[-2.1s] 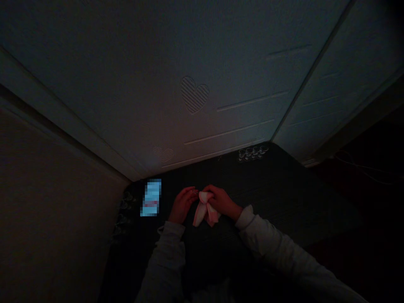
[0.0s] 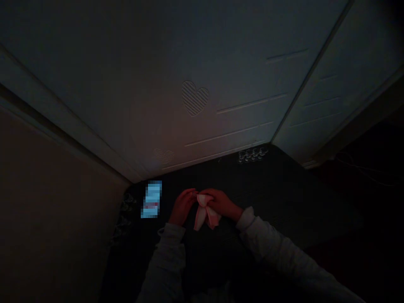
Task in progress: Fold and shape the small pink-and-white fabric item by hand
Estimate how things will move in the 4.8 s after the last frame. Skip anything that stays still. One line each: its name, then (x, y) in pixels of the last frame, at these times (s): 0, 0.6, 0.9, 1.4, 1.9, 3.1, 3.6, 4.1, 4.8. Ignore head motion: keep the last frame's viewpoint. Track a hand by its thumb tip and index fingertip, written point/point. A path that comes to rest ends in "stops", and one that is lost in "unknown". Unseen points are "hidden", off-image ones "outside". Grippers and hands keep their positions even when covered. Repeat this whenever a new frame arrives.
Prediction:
right hand: (208, 202)/(199, 195) (210, 201)/(202, 197) (209, 201)/(199, 195) (208, 202)/(204, 198) (203, 199)/(202, 194) (205, 194)/(203, 195) (203, 197)/(202, 194) stops

